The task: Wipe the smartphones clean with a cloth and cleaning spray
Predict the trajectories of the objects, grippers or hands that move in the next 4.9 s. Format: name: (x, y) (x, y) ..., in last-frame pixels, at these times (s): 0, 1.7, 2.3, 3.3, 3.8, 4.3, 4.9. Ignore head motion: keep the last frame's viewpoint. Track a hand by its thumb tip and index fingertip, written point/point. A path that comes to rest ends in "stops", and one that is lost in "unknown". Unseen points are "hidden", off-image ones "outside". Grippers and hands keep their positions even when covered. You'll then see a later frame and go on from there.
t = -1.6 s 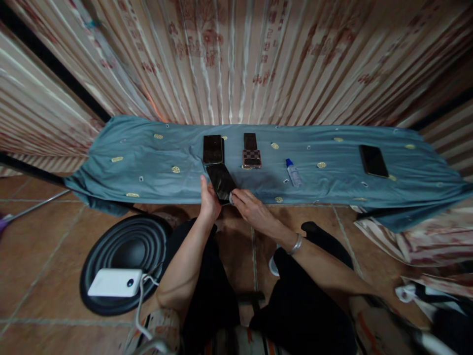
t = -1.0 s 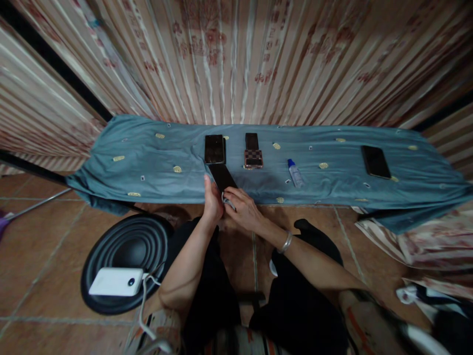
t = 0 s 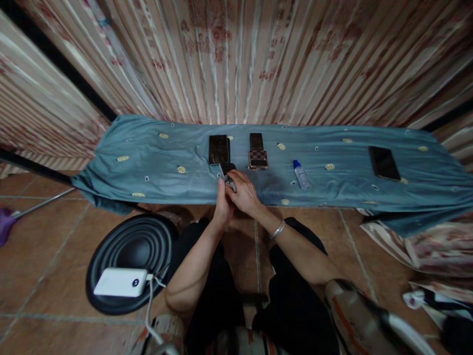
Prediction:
large black smartphone: (228, 175) hidden (235, 189) (223, 184) (226, 185) (228, 184) (229, 179)
small white cleaning cloth: (230, 183) (250, 175) (244, 179) (237, 201) (239, 198) (228, 201) (234, 195)
right hand: (227, 186)/(224, 174) (251, 170)/(248, 168) (244, 177)/(242, 174) (238, 200)/(233, 196) (244, 204)/(233, 196) (234, 205)/(223, 198) (234, 197)/(227, 190)

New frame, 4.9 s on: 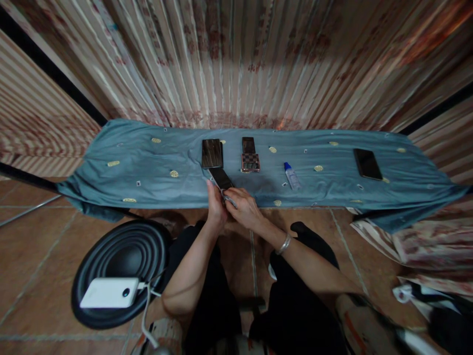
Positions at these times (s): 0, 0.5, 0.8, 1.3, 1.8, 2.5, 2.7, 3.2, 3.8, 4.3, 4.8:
large black smartphone: (222, 182) (225, 178) (230, 176) (235, 203) (240, 200) (241, 193) (235, 191) (224, 187) (226, 187) (228, 188) (230, 186)
small white cleaning cloth: (227, 198) (226, 188) (223, 183) (230, 180) (248, 178) (252, 178) (245, 185) (240, 201) (252, 199) (240, 201) (228, 206)
left hand: (208, 181)/(227, 178) (214, 182)/(231, 178) (218, 184)/(231, 179) (228, 184)/(236, 183) (227, 183)/(242, 193) (220, 179)/(240, 181) (215, 180)/(234, 178) (202, 178)/(223, 177) (202, 178)/(223, 174) (206, 177)/(226, 178) (211, 181)/(232, 177)
right hand: (228, 200)/(220, 194) (225, 190)/(220, 183) (225, 189)/(219, 182) (235, 188)/(228, 182) (251, 178)/(245, 176) (251, 173)/(250, 176) (243, 180)/(242, 181) (237, 196)/(235, 200) (252, 197)/(247, 198) (246, 205)/(239, 201) (230, 213)/(224, 208)

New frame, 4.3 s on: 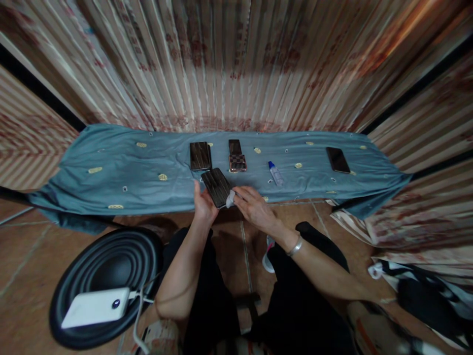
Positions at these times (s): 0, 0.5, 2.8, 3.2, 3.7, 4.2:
large black smartphone: (218, 187) (220, 186) (235, 194) (230, 192) (224, 187) (226, 183)
small white cleaning cloth: (231, 199) (219, 205) (246, 183) (240, 190) (239, 199) (244, 202)
left hand: (196, 179)/(215, 178) (201, 182)/(222, 177) (213, 182)/(234, 182) (210, 180)/(228, 179) (203, 179)/(221, 177) (205, 175)/(224, 173)
right hand: (236, 202)/(229, 199) (221, 211)/(215, 207) (242, 176)/(243, 187) (237, 184)/(239, 194) (234, 195)/(240, 205) (240, 194)/(237, 200)

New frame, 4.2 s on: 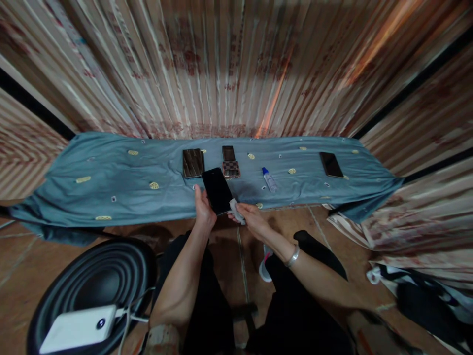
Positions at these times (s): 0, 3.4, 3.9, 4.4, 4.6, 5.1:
large black smartphone: (218, 191) (229, 165) stops
small white cleaning cloth: (236, 211) (237, 186) stops
left hand: (197, 184)/(217, 181) (229, 173)/(224, 169) unknown
right hand: (232, 203)/(230, 209) (236, 178)/(237, 176) stops

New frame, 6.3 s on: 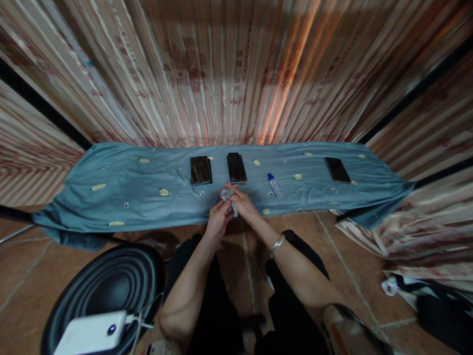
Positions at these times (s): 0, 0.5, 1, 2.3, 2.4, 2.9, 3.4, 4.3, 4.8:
small white cleaning cloth: (228, 199) (225, 211) (222, 218) (218, 212) (217, 212) (226, 208) stops
clear spray bottle with blue cap: (276, 185) (276, 185) (276, 185) (235, 220) (233, 222) (245, 219) (243, 220) (240, 216) (246, 214)
left hand: (232, 199)/(230, 199) (221, 201)/(222, 203) (223, 210)/(221, 208) (217, 205)/(217, 203) (217, 205)/(218, 202) (232, 212)/(230, 206) (227, 208)/(228, 204) stops
right hand: (230, 197)/(224, 185) (219, 201)/(219, 194) (234, 186)/(232, 183) (225, 220)/(224, 210) (225, 222)/(223, 209) (237, 212)/(233, 196) (233, 216)/(228, 201) (233, 216)/(227, 204) (240, 212)/(235, 198)

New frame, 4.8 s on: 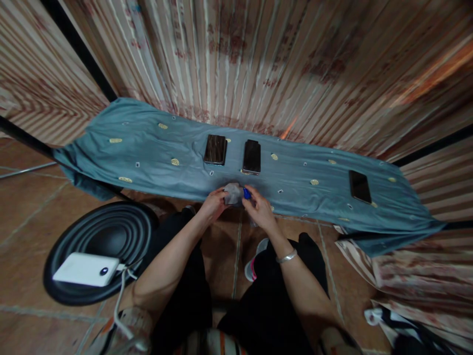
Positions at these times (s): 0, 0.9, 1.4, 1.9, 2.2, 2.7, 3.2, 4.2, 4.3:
small white cleaning cloth: (233, 193) (231, 199) (229, 198) (241, 185) (240, 184) (239, 184) (241, 182) (253, 163) (253, 163)
clear spray bottle with blue cap: (251, 203) (284, 178) stops
dark glossy smartphone: (215, 149) (215, 149) (215, 149) (215, 148) (215, 148) (213, 147) (221, 157) (242, 186) (241, 185)
left hand: (231, 194)/(232, 189) (225, 191)/(229, 190) (227, 187)/(228, 186) (225, 163)/(202, 144) (224, 163)/(206, 140) (219, 164)/(203, 142) unknown
right hand: (245, 200)/(243, 185) (256, 176)/(259, 167) (233, 193)/(230, 193) (245, 183)/(243, 182) (245, 181)/(241, 181) (243, 181)/(239, 181) (244, 180)/(242, 179) (259, 174)/(256, 159) (255, 178)/(253, 160)

